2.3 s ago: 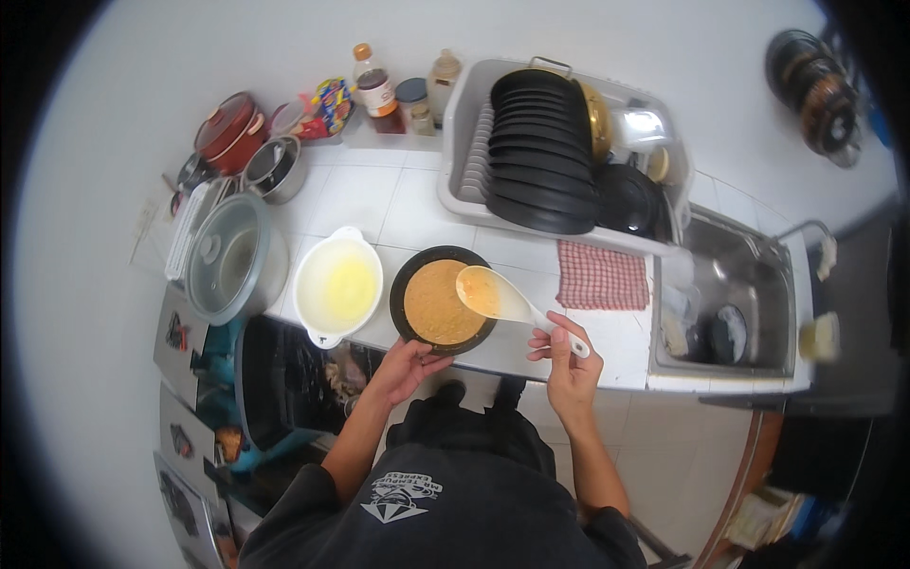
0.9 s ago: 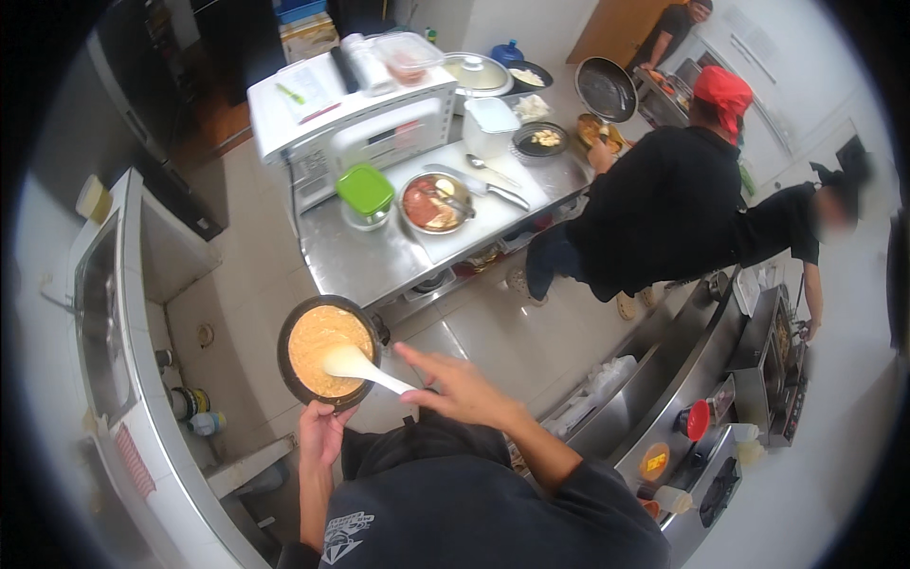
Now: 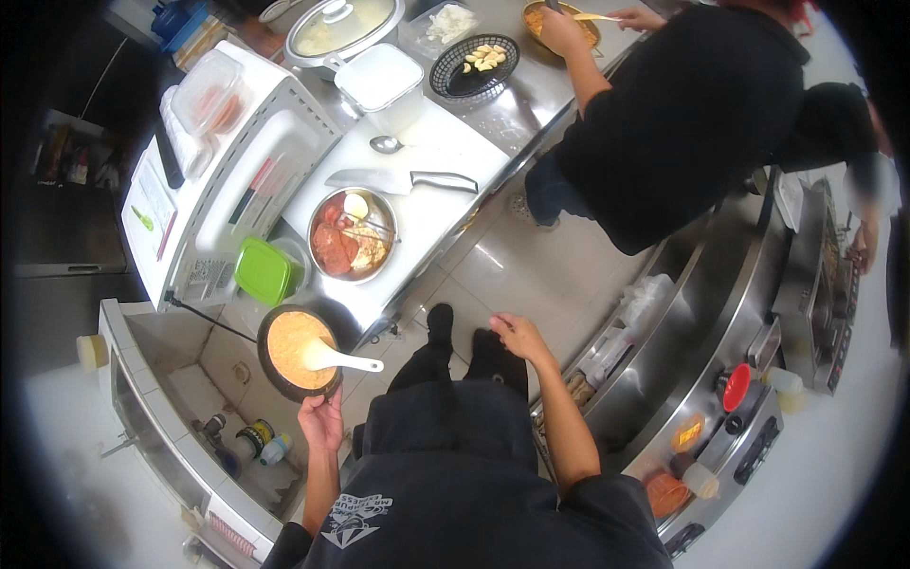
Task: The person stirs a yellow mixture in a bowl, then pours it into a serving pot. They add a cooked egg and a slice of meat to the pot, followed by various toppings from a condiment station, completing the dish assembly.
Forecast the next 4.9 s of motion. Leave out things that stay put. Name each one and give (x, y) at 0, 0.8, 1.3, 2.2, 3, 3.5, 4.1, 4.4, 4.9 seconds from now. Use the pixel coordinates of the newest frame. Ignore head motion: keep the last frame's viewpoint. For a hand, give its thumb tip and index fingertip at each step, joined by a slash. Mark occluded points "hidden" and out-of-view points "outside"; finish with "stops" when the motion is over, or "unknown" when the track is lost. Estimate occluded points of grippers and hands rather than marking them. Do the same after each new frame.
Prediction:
black bowl: (300, 351) (285, 371) (294, 366) (258, 423) (268, 378) (275, 354) (276, 345) (262, 359) (239, 368)
white plastic serving spoon: (338, 358) (321, 387) (331, 374) (295, 423) (290, 386) (278, 369) (308, 344) (316, 338) (290, 340)
gold two-handled pot: hidden hidden hidden (365, 360) (292, 353) stops
left hand: (320, 400)/(318, 373) (309, 413)/(307, 389) (315, 406)/(313, 384) (285, 464)/(273, 439) (298, 416)/(281, 392) (302, 394)/(280, 376) (303, 381)/(259, 366) (295, 397)/(241, 369) (271, 412)/(218, 381)
right hand: (491, 321)/(493, 317) (467, 213)/(470, 209) (479, 204)/(480, 199) (414, 338)/(406, 338) (317, 398)/(295, 362) (308, 372)/(294, 350) (335, 348)/(326, 328) (343, 342)/(333, 321) (335, 341)/(309, 325)

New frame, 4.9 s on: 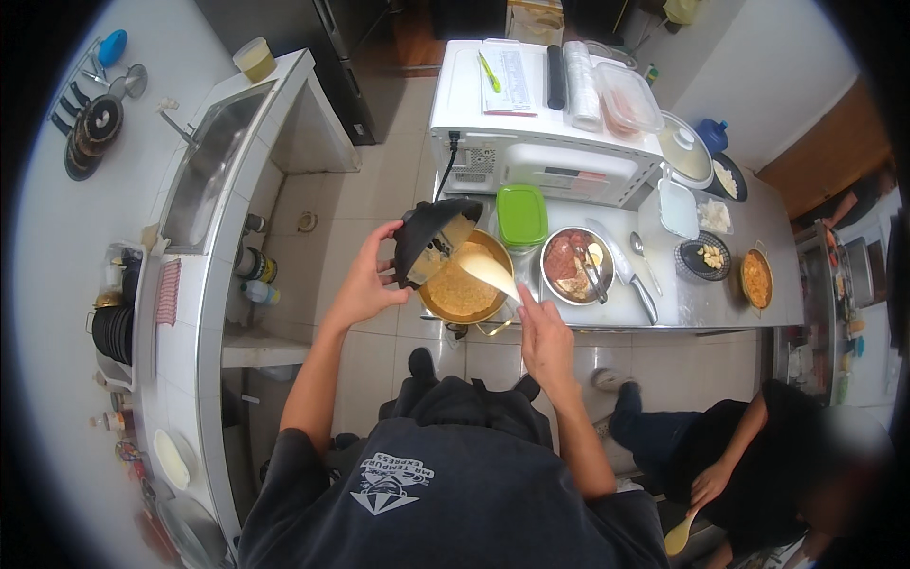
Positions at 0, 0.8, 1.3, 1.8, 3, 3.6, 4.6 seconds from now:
black bowl: (434, 242) (453, 244) (460, 246) (459, 245) (461, 235) (461, 240) (411, 225)
white plastic serving spoon: (495, 276) (484, 221) (478, 239) (489, 259) hidden (525, 293) (496, 284)
left hand: (409, 293)/(401, 225) (413, 279)/(427, 213) (414, 276)/(436, 213) (414, 276)/(442, 213) (417, 276)/(456, 211) (414, 271)/(461, 215) (387, 275)/(378, 240)
right hand: (524, 313)/(522, 286) (527, 260)/(518, 239) (517, 263)/(507, 243) (519, 275)/(498, 255) (528, 285)/(528, 266) (519, 310)/(523, 295) (515, 285)/(510, 270)

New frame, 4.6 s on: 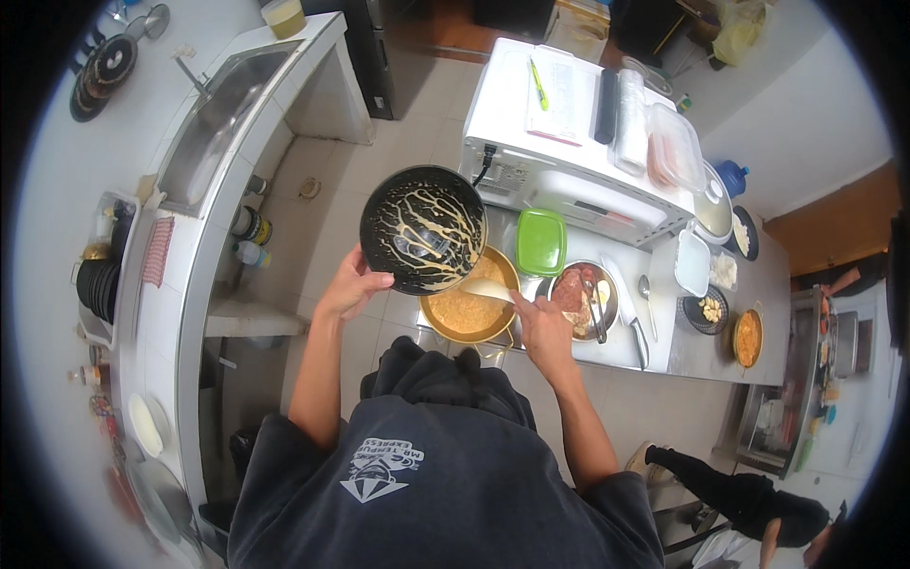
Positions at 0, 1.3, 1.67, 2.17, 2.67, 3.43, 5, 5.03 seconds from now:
black bowl: (424, 230) (378, 255) (373, 258) (216, 166) (214, 158) (230, 140) hidden hidden
white plastic serving spoon: (493, 292) (509, 299) (507, 288) (435, 204) (279, 168) (240, 130) hidden hidden
left hand: (390, 280)/(385, 238) (359, 304)/(361, 277) (363, 308)/(362, 282) (223, 196)/(221, 188) (223, 173)/(224, 167) (238, 170)/(234, 171) (420, 239)/(427, 242) (420, 238)/(428, 241)
right hand: (520, 311)/(517, 295) (547, 320)/(542, 308) (535, 311)/(532, 310) (387, 230)/(382, 221) (211, 150)/(228, 148) (362, 296)/(373, 306) (592, 347)/(608, 332) (592, 348)/(608, 333)

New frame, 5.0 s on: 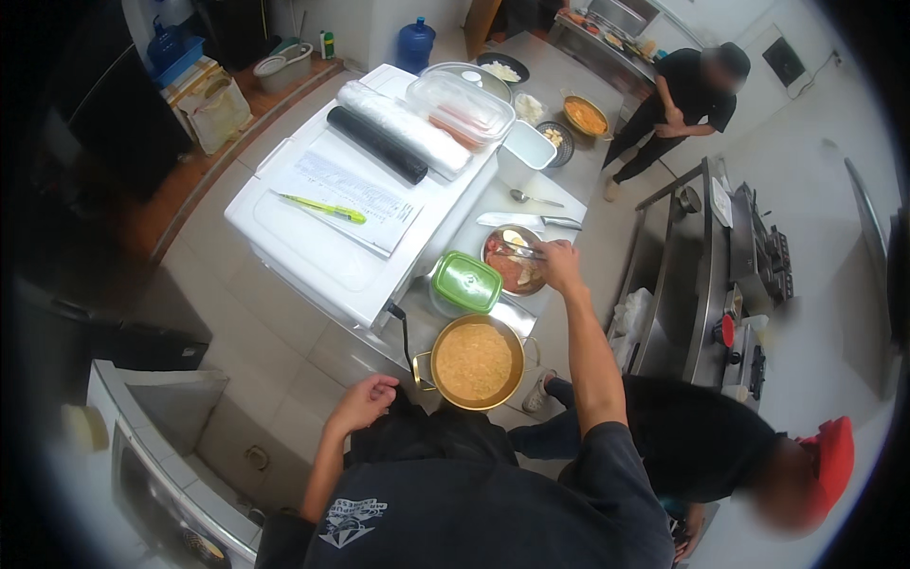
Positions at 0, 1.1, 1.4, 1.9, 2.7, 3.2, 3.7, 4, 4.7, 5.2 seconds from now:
gold two-handled pot: (476, 361) (477, 361) (481, 359) (482, 359) (486, 365) (488, 368) (492, 362) (499, 357) stops
small metal tongs: (523, 250) (541, 279) (538, 279) (532, 276) (510, 368) (546, 348) (551, 237) (537, 236) (538, 251) (526, 331)
slice of luncheon meat: (505, 269) (505, 269) (505, 269) (504, 274) (479, 366) (498, 367) stops
boiled egg half: (513, 239) (513, 239) (513, 239) (513, 239) (513, 239) (513, 239) (513, 239) (513, 239) (509, 256) (504, 347)
left hand: (396, 393)/(396, 385) (396, 393)/(396, 407) (397, 391)/(398, 404) (406, 393)/(402, 397) (436, 400)/(441, 407) (434, 403)/(444, 408) (464, 424)/(474, 424) (485, 422)/(495, 420) (484, 417)/(496, 414) (485, 412)/(498, 409)
right hand: (542, 266)/(535, 245) (549, 292)/(546, 292) (548, 288)/(543, 290) (544, 283)/(536, 294) (524, 357)/(528, 359) (556, 337)/(550, 333) (556, 236)/(556, 238) (538, 234)/(543, 243) (550, 245)/(545, 255) (532, 312)/(525, 308)

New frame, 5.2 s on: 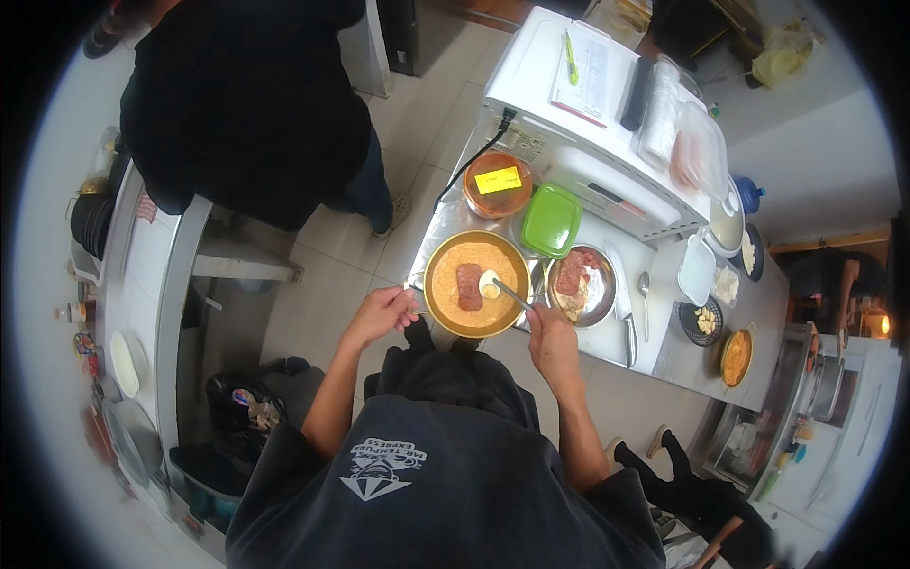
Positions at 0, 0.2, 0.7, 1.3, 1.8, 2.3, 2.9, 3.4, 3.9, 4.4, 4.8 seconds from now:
small metal tongs: (513, 296) (507, 293) (503, 296) (589, 310) (588, 289) (590, 291) (620, 305) (725, 376) (734, 373) (699, 346) (596, 295)
slice of luncheon meat: (569, 276) (569, 276) (569, 276) (569, 276) (569, 275) (565, 284) (599, 287) (723, 350) (728, 357) stops
left hand: (410, 291)/(414, 309) (411, 291)/(415, 310) (409, 292)/(413, 310) (414, 274)/(418, 289) (399, 271)/(407, 288) (387, 273)/(388, 282) (415, 276)/(400, 271) (443, 262)/(430, 254) (498, 295)/(482, 287) (521, 333)/(507, 326) (536, 322)/(525, 315)
right hand: (533, 314)/(534, 309) (527, 312)/(530, 304) (520, 320)/(523, 301) (593, 338)/(601, 330) (598, 311)/(601, 304) (606, 308)/(607, 296) (635, 328)/(636, 316) (723, 398)/(726, 393) (736, 389)/(735, 387) (706, 360)/(703, 348) (613, 308)/(613, 300)

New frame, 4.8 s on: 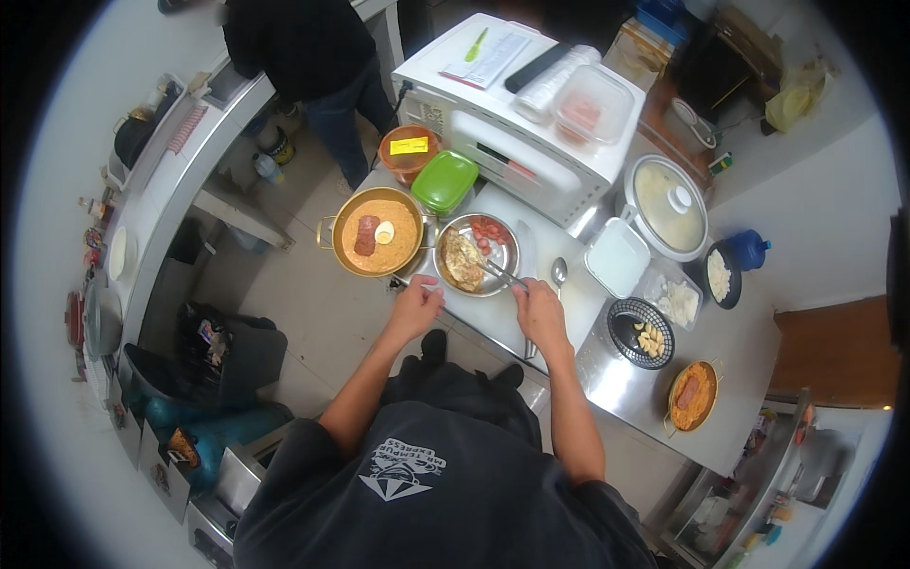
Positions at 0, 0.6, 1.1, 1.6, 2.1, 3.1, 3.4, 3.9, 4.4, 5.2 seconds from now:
small metal tongs: (502, 273) (508, 261) (687, 352) (702, 413) (693, 417) (525, 283) (508, 275) (492, 262) (503, 268) (492, 269)
fried egg: (461, 259) (476, 241) (667, 323) (692, 395) (687, 398) (700, 398) stops
left hand: (439, 292)/(434, 286) (443, 300)/(445, 294) (424, 323)/(420, 327) (448, 365)/(450, 366) (445, 370)/(449, 371) (312, 270)/(312, 277) (323, 234)/(325, 242) (330, 237)/(332, 243) (334, 239)/(333, 249) (338, 244)/(331, 253)
right hand: (517, 289)/(524, 285) (530, 279)/(532, 270) (696, 382)/(702, 373) (710, 431)/(706, 430) (702, 433)/(697, 432) (541, 302)/(546, 293) (518, 294)/(527, 290) (507, 284)/(514, 280) (510, 288)/(518, 286) (489, 293)/(502, 292)

